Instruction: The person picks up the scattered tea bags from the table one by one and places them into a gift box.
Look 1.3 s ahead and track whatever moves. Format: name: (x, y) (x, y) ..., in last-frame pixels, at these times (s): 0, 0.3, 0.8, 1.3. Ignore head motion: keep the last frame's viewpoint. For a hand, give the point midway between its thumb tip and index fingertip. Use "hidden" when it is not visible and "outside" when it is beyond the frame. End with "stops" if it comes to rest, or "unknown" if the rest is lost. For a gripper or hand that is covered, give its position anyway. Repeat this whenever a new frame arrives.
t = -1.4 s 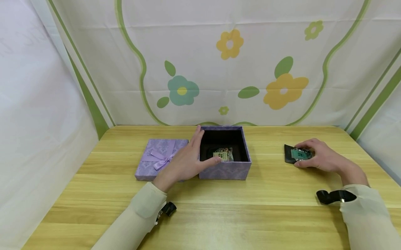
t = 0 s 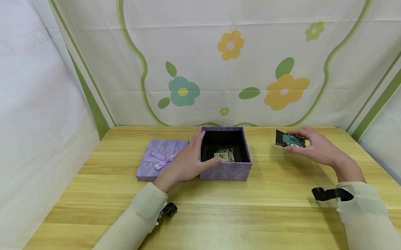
black tea bag with teal label: (291, 140) (287, 138) (277, 135) (263, 135)
right hand: (288, 141) (284, 138) (274, 137) (259, 136)

